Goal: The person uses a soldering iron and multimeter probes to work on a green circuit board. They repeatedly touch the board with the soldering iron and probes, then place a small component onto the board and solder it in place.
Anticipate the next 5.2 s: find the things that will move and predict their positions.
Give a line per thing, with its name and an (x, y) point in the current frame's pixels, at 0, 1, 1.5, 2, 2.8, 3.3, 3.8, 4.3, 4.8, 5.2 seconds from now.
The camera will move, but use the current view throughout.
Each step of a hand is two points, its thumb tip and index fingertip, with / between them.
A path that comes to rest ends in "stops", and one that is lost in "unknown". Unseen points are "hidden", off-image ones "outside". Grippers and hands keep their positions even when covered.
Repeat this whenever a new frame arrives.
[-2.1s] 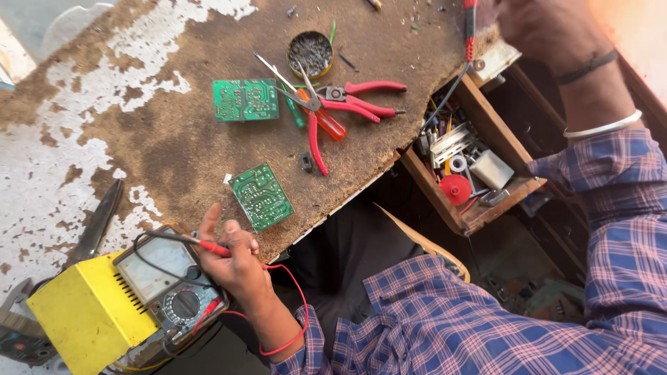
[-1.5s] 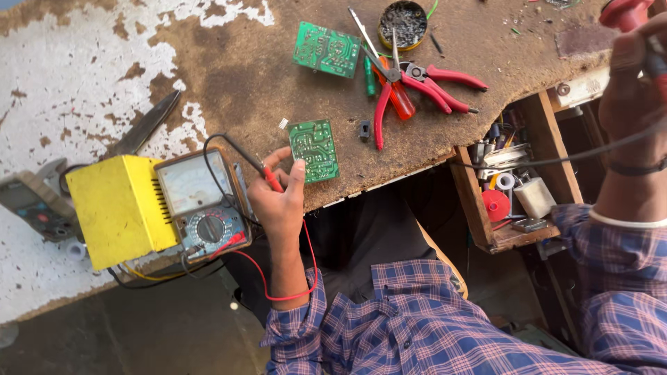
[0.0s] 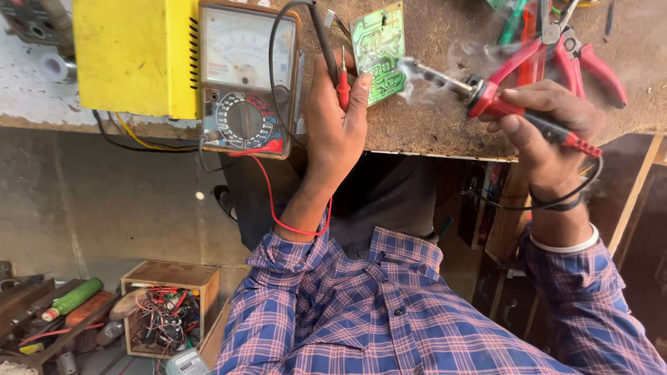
red and black soldering iron: (490, 101) (483, 95) (484, 92) (501, 82) (484, 97) (482, 96) (485, 90) stops
green circuit board with white wired connector: (379, 52) (377, 63) (377, 66) (375, 66) (379, 63) (376, 63) (378, 42) (387, 39) stops
red and black multimeter probes: (337, 73) (340, 76) (341, 77) (339, 76) (341, 77) (342, 79) (335, 61) stops
right hand: (509, 117)/(509, 96) (496, 117)/(498, 95) (496, 119)/(499, 92) (517, 107)/(519, 82) (499, 123)/(503, 96) (495, 124)/(499, 97) (496, 116)/(501, 92) stops

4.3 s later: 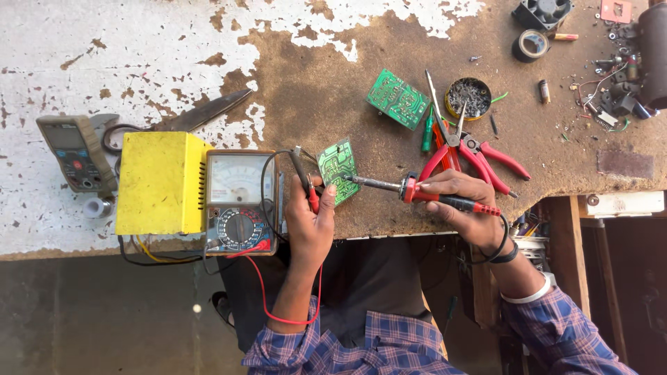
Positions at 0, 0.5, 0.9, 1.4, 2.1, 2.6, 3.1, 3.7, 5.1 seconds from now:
red and black soldering iron: (417, 192) (416, 190) (416, 192) (417, 193) (416, 198) (436, 184) (428, 186) (421, 188) (420, 189)
right hand: (430, 209)/(424, 191) (429, 208)/(423, 189) (428, 209)/(423, 191) (430, 208)/(424, 189) (428, 213)/(421, 193) (447, 198)/(440, 181) (438, 196)/(435, 185) (429, 203)/(428, 186) (429, 205)/(428, 190)

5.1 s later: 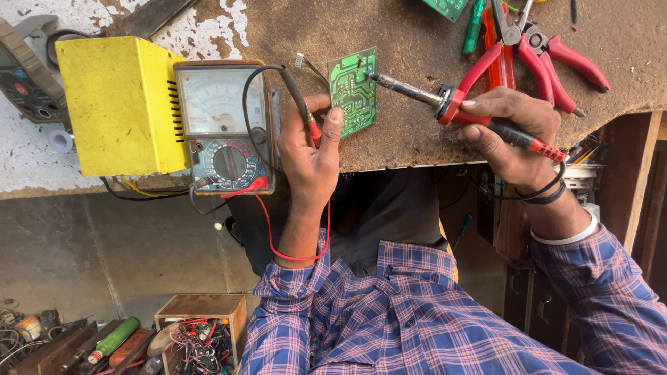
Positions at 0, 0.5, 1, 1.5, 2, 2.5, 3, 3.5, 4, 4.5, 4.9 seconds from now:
red and black soldering iron: (456, 107) (456, 108) (455, 108) (457, 108) (458, 109) (454, 108) (456, 110) (450, 115) (451, 114) (453, 114) (562, 69)
right hand: (466, 131)/(468, 108) (465, 132)/(469, 109) (462, 133)/(467, 109) (464, 132)/(467, 110) (466, 132)/(468, 110) (460, 133)/(465, 112) (462, 133)/(466, 112) (458, 136)/(463, 114) (457, 136)/(462, 116) (458, 133)/(462, 116) (571, 88)/(577, 72)

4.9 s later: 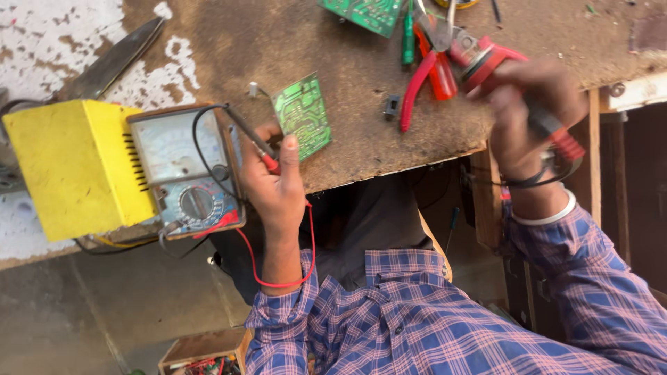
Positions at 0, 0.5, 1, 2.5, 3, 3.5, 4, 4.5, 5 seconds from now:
red and black soldering iron: (490, 73) (519, 12) (527, 10) (391, 138) stops
red and black multimeter probes: (261, 148) (262, 145) (260, 148) (247, 161) stops
right hand: (500, 89)/(504, 74) (523, 35)/(527, 21) (519, 34)/(530, 14) (404, 156)/(405, 137) (405, 153)/(406, 133) (398, 158)/(400, 133) stops

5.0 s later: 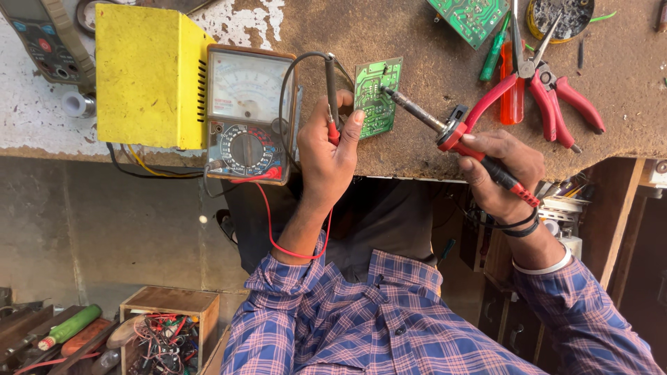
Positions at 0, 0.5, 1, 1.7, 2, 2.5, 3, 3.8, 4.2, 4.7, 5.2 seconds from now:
red and black soldering iron: (456, 139) (462, 139) outside outside outside outside (549, 117) (474, 128) (486, 123) stops
green circuit board with white wired connector: (376, 97) (375, 96) (366, 84) (366, 78) stops
green circuit board with bulky components: (470, 17) (470, 17) (470, 17) (470, 17) (470, 17) outside (433, 138) (414, 158) (430, 158) (442, 155) (440, 156)
red and black multimeter probes: (332, 111) (334, 110) (324, 108) outside (396, 5) (367, 92) stops
analog multimeter: (249, 115) (249, 115) (249, 115) (257, 92) (260, 86) stops
left hand: (361, 111)/(352, 104) (363, 111)/(354, 102) (350, 109)/(339, 91) outside outside outside (424, 145)/(447, 115) (415, 176)/(407, 142) (414, 185)/(415, 160) (429, 192)/(424, 170) (416, 179)/(417, 167)
right hand: (459, 161)/(468, 139) (469, 159)/(475, 139) outside outside outside outside (539, 165)/(568, 114) (431, 199)/(465, 150) (451, 174)/(480, 141) (447, 175)/(478, 140) (450, 179)/(474, 137)

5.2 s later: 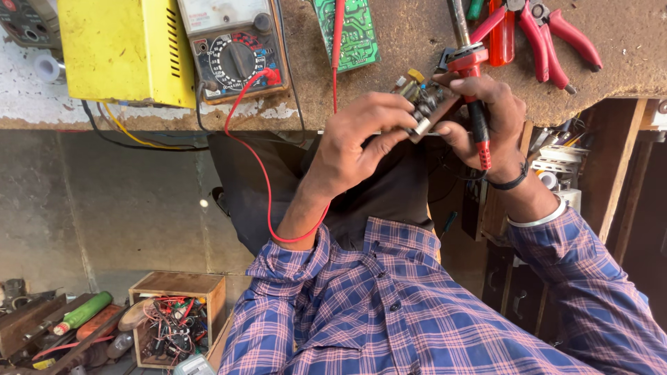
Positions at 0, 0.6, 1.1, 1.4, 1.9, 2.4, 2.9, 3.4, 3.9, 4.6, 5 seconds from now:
red and black soldering iron: (468, 65) (501, 106) (455, 119) (450, 122) (447, 124) outside (659, 13) (613, 21) (456, 111) (454, 106) (453, 103)
green circuit board with bulky components: (425, 105) (360, 80) (358, 81) (356, 83) (366, 81) (372, 83) (379, 75) (364, 88) (353, 94) (357, 91) (357, 90)
left hand: (401, 132)/(401, 118) (337, 98)/(340, 85) (336, 99)/(339, 85) (335, 100)/(337, 86) (339, 98)/(340, 84) (342, 99)/(341, 83) (347, 104)/(338, 82) (342, 105)/(336, 84) (334, 105)/(331, 74) stops
right hand: (437, 131)/(462, 84) (561, 133)/(516, 112) (480, 136)/(479, 122) (474, 139)/(473, 124) (468, 139)/(469, 121) outside outside (597, 52)/(596, 26) (479, 131)/(474, 112) (474, 129)/(470, 110) (478, 122)/(470, 106)

